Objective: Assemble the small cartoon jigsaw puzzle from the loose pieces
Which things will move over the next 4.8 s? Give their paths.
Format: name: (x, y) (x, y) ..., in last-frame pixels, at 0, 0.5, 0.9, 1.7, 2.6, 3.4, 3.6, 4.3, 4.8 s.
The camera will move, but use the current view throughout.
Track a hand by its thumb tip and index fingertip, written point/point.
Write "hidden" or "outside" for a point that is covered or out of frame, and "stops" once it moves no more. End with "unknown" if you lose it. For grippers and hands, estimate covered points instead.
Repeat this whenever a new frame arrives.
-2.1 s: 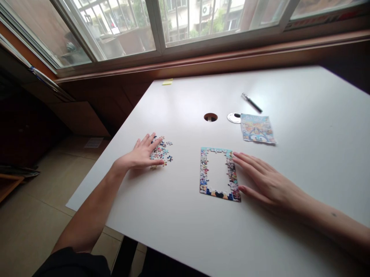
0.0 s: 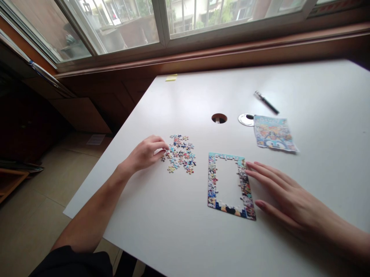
left hand: (165, 151)/(169, 152) (176, 168)/(178, 165) (174, 166)/(177, 165) (169, 160)/(170, 156) (169, 150)/(173, 146) (175, 151)/(178, 147) (176, 154)/(184, 149) (179, 157)/(189, 150) (173, 155)/(180, 154)

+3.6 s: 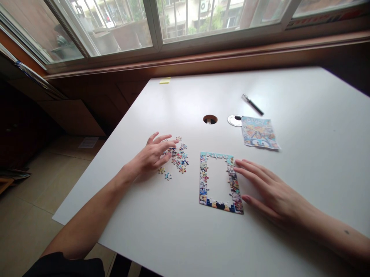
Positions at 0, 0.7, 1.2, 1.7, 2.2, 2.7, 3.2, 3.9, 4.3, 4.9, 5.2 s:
left hand: (169, 154)/(177, 149) (172, 158)/(182, 151) (166, 155)/(173, 154) (172, 161)/(182, 159) (178, 175)/(184, 175) (167, 157)/(168, 160) (155, 155)/(160, 158) (163, 157)/(168, 158) (151, 159)/(154, 163) (160, 154)/(165, 150) (162, 157)/(168, 155)

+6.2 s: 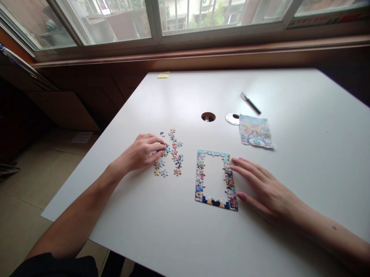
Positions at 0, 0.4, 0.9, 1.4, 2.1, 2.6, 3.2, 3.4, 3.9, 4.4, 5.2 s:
light blue jigsaw piece: (164, 173) (164, 173) (164, 173) (164, 173) (164, 173) (164, 173) hidden hidden hidden (161, 162) (175, 159)
left hand: (163, 152)/(167, 151) (161, 140)/(162, 138) (162, 143)/(166, 142) (155, 150)/(154, 152) (158, 142)/(157, 141) (161, 171)/(166, 168) (166, 161)/(169, 160) (168, 162)/(178, 160) (174, 164)/(185, 155) (160, 163)/(162, 163) (173, 161)/(178, 160)

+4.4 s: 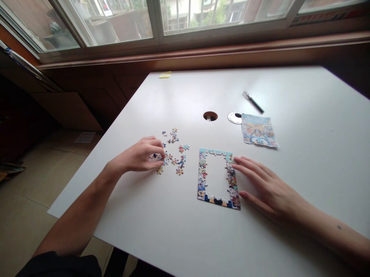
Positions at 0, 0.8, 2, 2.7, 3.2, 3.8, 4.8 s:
light blue jigsaw piece: (164, 161) (177, 158) (212, 152) (211, 153) (211, 150) (211, 150) (209, 154)
left hand: (162, 162)/(164, 162) (175, 160)/(180, 159) (216, 160)/(219, 151) (216, 162)/(214, 153) (217, 157)/(211, 150) (211, 156)/(210, 150) (203, 157)/(208, 159)
right hand: (242, 189)/(233, 167) (243, 188)/(235, 166) (216, 153)/(218, 150) (216, 152)/(218, 147) (215, 152)/(215, 152) (218, 152)/(217, 153) (216, 155)/(214, 156)

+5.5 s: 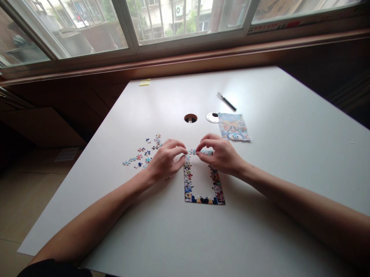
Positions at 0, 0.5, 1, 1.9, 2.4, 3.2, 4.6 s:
left hand: (185, 155)/(189, 156) (191, 154)/(191, 147) (185, 153)/(187, 154) (187, 159)/(191, 159) stops
right hand: (199, 152)/(197, 153) (195, 154)/(193, 151) (197, 155)/(196, 154) (197, 157)/(195, 156) (196, 156)/(195, 156) (199, 155)/(194, 156) (206, 159)/(193, 161)

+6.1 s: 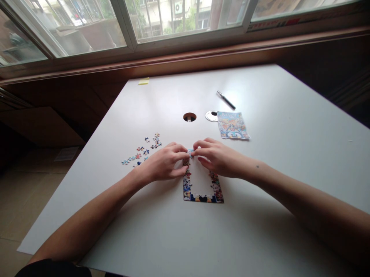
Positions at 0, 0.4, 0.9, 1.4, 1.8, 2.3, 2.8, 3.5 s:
left hand: (187, 167)/(192, 161) (187, 166)/(192, 161) (187, 161)/(192, 160) (146, 150)/(148, 152) (140, 152)/(145, 153) (137, 154)/(144, 154) (138, 154)/(146, 152) (136, 156)/(139, 157)
right hand: (199, 159)/(192, 160) (200, 157)/(192, 160) (204, 147)/(196, 149) (209, 142)/(206, 140) (214, 142)/(210, 139) stops

